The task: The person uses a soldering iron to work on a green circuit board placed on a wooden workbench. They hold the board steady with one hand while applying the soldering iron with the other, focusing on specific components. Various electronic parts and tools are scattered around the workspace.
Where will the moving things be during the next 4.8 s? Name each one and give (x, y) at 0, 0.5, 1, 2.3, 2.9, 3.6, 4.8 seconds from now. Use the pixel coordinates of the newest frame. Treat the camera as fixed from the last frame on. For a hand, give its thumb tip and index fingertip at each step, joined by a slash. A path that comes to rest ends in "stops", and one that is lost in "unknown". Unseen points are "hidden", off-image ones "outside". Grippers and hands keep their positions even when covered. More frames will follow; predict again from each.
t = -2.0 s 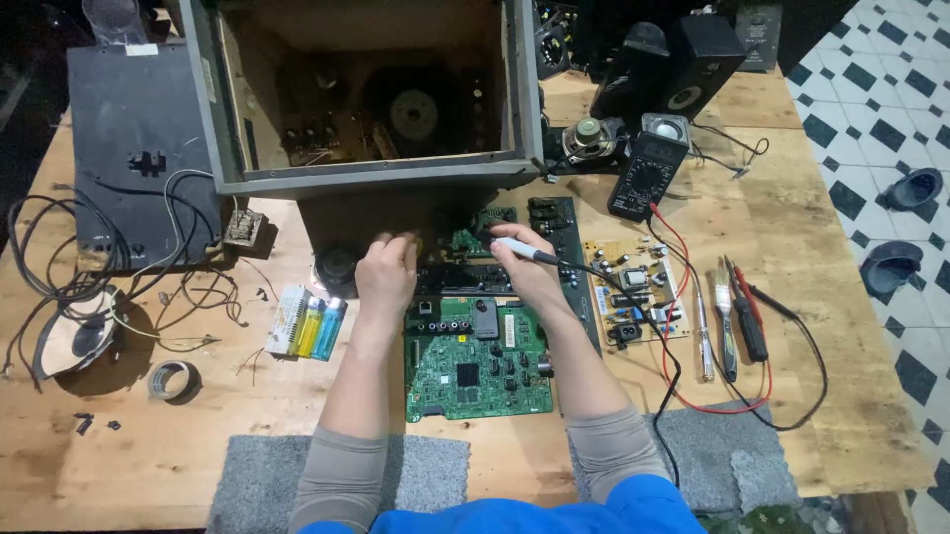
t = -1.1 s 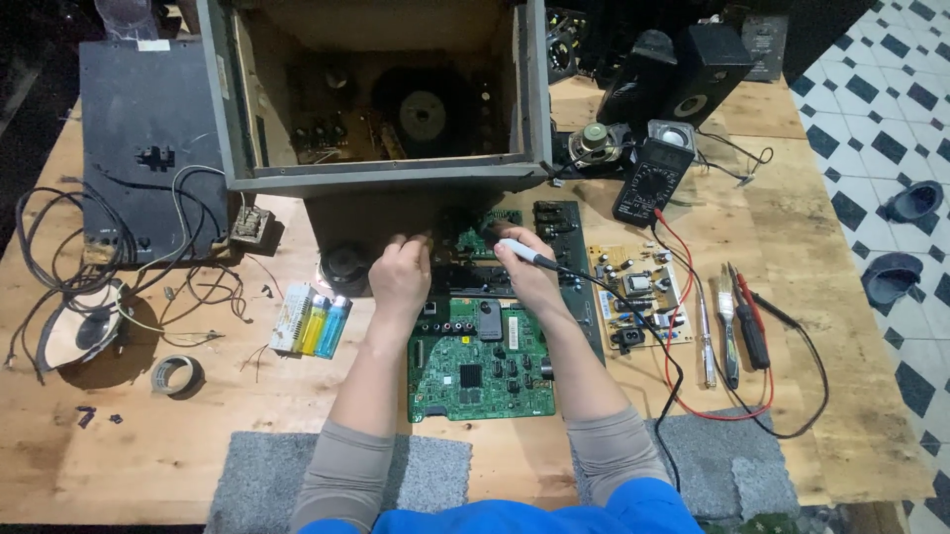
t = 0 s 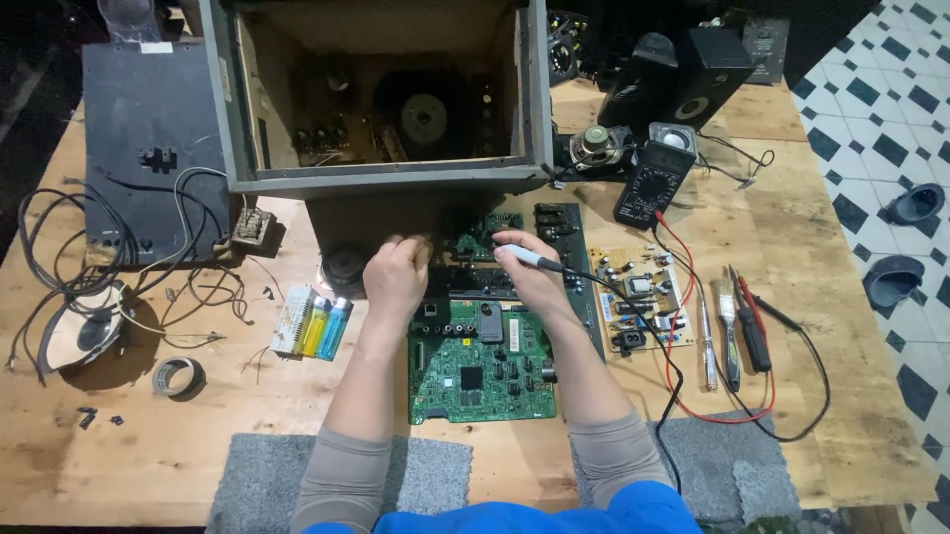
soldering iron with white handle: (521, 254) (529, 253) (619, 452) (515, 260) (513, 262) (529, 254) (525, 253)
right hand: (494, 251)/(493, 236) (506, 248)/(502, 243) (743, 530)/outside (497, 249)/(498, 255) (493, 249)/(493, 253) (511, 243)/(510, 251) (506, 239)/(505, 246)

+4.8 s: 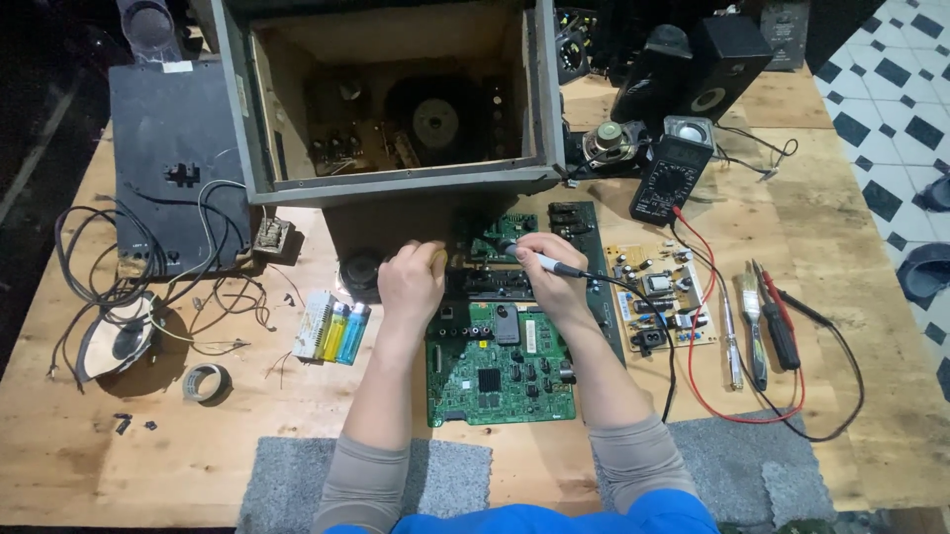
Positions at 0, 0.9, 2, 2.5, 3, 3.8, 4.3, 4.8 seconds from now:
right hand: (516, 245)/(515, 251) (519, 242)/(520, 239) stops

